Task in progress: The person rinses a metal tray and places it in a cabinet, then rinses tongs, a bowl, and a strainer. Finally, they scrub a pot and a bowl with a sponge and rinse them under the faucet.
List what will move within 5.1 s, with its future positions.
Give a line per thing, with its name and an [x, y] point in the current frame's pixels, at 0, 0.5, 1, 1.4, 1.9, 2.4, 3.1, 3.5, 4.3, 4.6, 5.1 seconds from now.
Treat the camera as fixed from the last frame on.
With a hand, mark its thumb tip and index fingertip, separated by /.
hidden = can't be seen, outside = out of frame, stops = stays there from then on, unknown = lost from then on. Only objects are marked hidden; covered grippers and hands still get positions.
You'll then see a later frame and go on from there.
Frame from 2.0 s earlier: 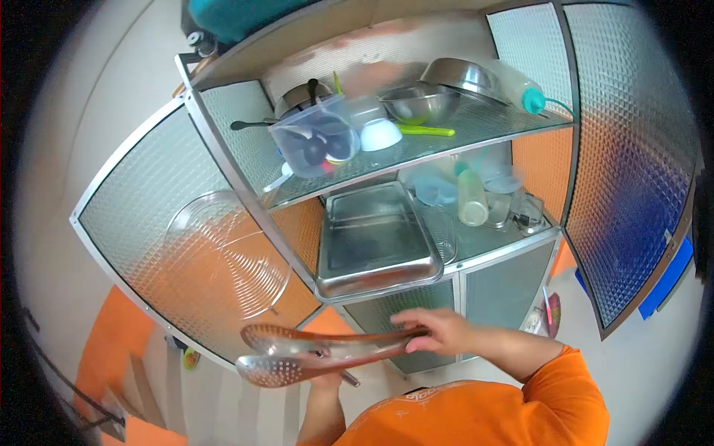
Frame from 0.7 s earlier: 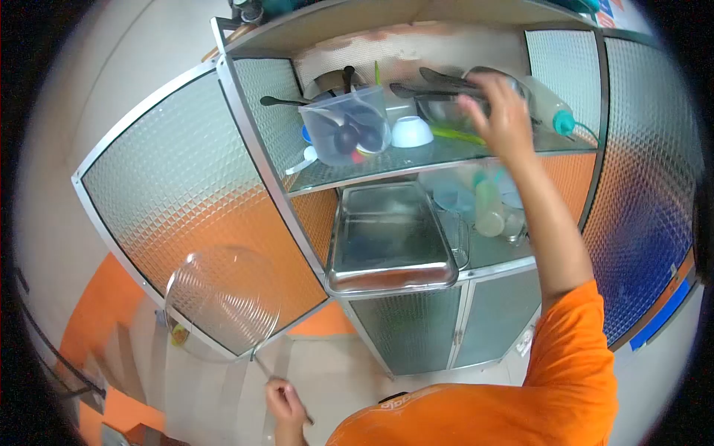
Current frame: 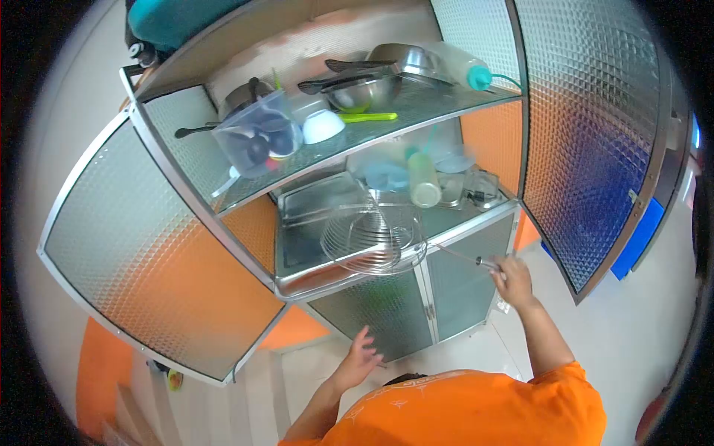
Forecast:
wire skimmer strainer: [379, 239] [383, 169] [390, 169] [391, 169] hidden hidden hidden hidden hidden hidden hidden
left hand: [382, 359]/[366, 331] [350, 392]/[345, 387] outside [335, 441]/[331, 441] outside outside outside unknown
right hand: [491, 273]/[491, 259] [459, 168]/[456, 159] [452, 146]/[455, 149] [453, 158]/[454, 151] [465, 334]/[463, 333] [294, 445]/[290, 438] unknown

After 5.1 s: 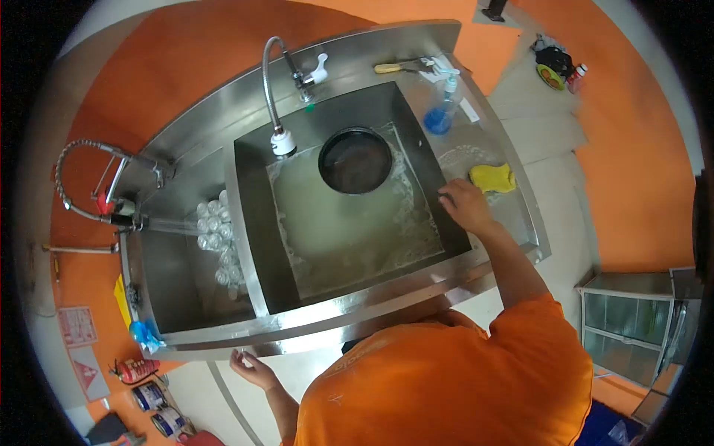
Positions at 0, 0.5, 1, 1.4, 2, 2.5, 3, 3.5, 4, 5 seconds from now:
white slotted spatula: [452, 87] [452, 87] [471, 69] [391, 96] [359, 204] [327, 258] [327, 258] [327, 258] [327, 258] [374, 163]
blue soap pump bottle: [442, 111] [442, 111] [442, 111] [442, 111] [442, 111] [349, 171] [373, 170] [453, 97] stops
left hand: [246, 355]/[238, 352] [284, 313]/[270, 307] [281, 313]/[271, 307] [282, 318]/[272, 314] stops
right hand: [441, 202]/[441, 193] [463, 111]/[469, 97] [490, 98]/[496, 92] [439, 139]/[430, 119] [389, 203]/[376, 197] [332, 159]/[357, 150] [361, 172]/[366, 152] [437, 102]/[463, 86] [340, 237]/[336, 225] [388, 167]/[388, 159]

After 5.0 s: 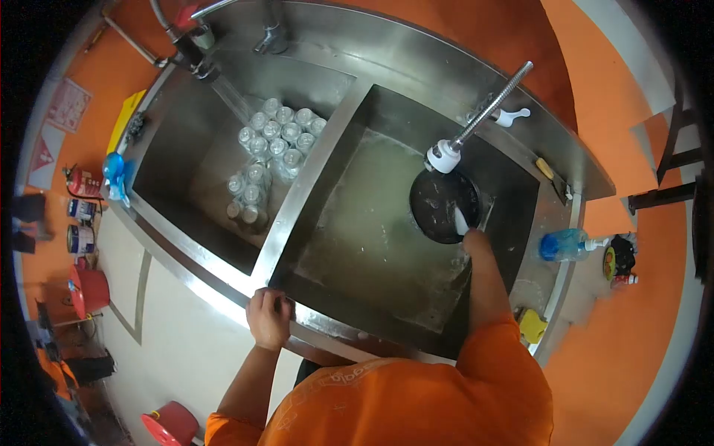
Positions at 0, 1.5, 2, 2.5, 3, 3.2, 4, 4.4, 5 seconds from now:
white slotted spatula: [461, 223] [428, 194] [435, 208] [455, 211] [434, 228] [429, 211] [431, 225] [442, 230] [446, 198]
right hand: [468, 238]/[473, 230] [435, 200]/[438, 201] [448, 224]/[445, 215] [467, 220]/[468, 222] [438, 236]/[438, 233] [434, 221]/[435, 220] [436, 230]/[444, 227] [448, 234]/[457, 232] [454, 209]/[456, 208]

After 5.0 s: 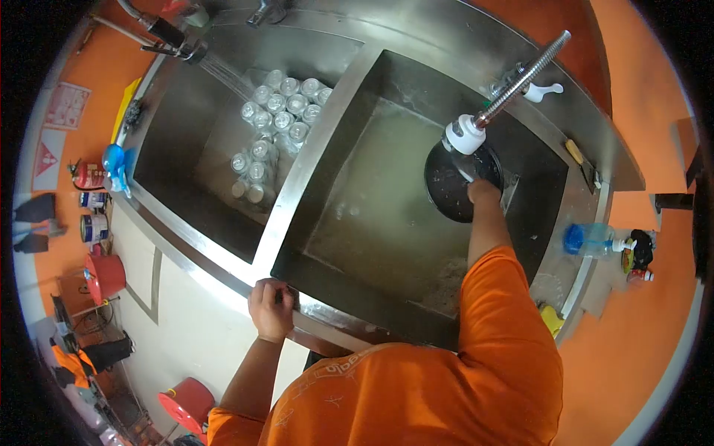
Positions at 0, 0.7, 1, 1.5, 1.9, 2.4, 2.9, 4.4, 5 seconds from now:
white slotted spatula: [466, 175] [454, 172] [450, 170] [451, 193] [465, 170] [488, 167] [488, 176] [457, 205] [458, 203]
right hand: [475, 188]/[476, 187] [450, 176]/[448, 178] [445, 175]/[446, 172] [460, 200]/[463, 194] [467, 177]/[471, 178] [483, 172]/[486, 169] [485, 189]/[487, 186] [464, 209]/[465, 204] [466, 200]/[466, 200]

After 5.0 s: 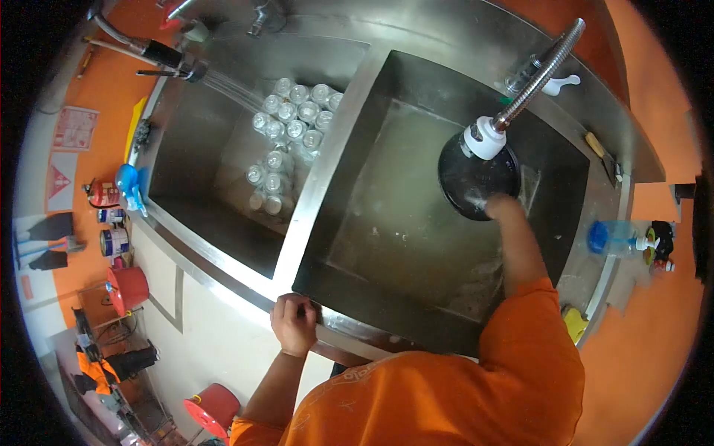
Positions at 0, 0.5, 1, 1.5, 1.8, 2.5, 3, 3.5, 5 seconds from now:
white slotted spatula: [480, 202] [468, 196] [466, 179] [466, 170] [490, 197] [596, 179] stops
black pot: [479, 175] [479, 175] [479, 175] [479, 175] [479, 175] [479, 175] [479, 175] [479, 180] [458, 251]
left hand: [307, 306]/[304, 302] [308, 306]/[305, 302] [309, 307]/[306, 304] [307, 307]/[304, 304] [307, 307]/[304, 303] [309, 313]/[307, 311] [309, 310]/[307, 307] [306, 306]/[303, 304] [333, 323]/[321, 301]
right hand: [488, 201]/[488, 201] [480, 204]/[479, 201] [474, 189]/[474, 190] [475, 185]/[476, 184] [503, 221]/[505, 211] [578, 214]/[597, 211] [483, 217]/[494, 197] [453, 205]/[461, 208] [434, 318]/[435, 317]

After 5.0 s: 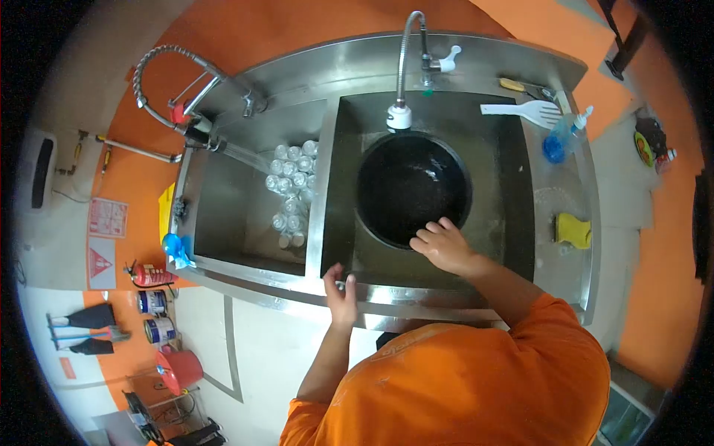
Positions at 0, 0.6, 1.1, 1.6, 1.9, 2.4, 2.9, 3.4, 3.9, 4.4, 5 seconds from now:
black pot: [413, 190] [412, 218] [391, 240] [342, 280] [323, 274] [330, 269] [336, 267] [340, 268] [342, 267] [359, 272] [375, 262]
yellow sponge: [573, 231] [573, 231] [560, 214] [329, 271] [330, 251] [379, 281] [392, 280] [404, 278] [416, 276] [415, 271] [392, 294]
left hand: [350, 277]/[339, 267] [397, 271]/[399, 266] [367, 292]/[371, 282] [302, 311]/[285, 291] [295, 306]/[278, 281] [296, 304]/[282, 281] [297, 298]/[284, 278] [298, 296]/[286, 275] [300, 292]/[287, 271] [311, 287]/[303, 269] [323, 280]/[313, 256]
right hand: [423, 248]/[422, 247] [478, 263]/[478, 239] [562, 228]/[565, 202] [344, 272]/[324, 271] [333, 264]/[332, 257] [359, 288]/[360, 285] [354, 297]/[357, 292] [345, 293]/[346, 289] [392, 283]/[390, 280] [405, 276]/[404, 268] [397, 303]/[393, 299]

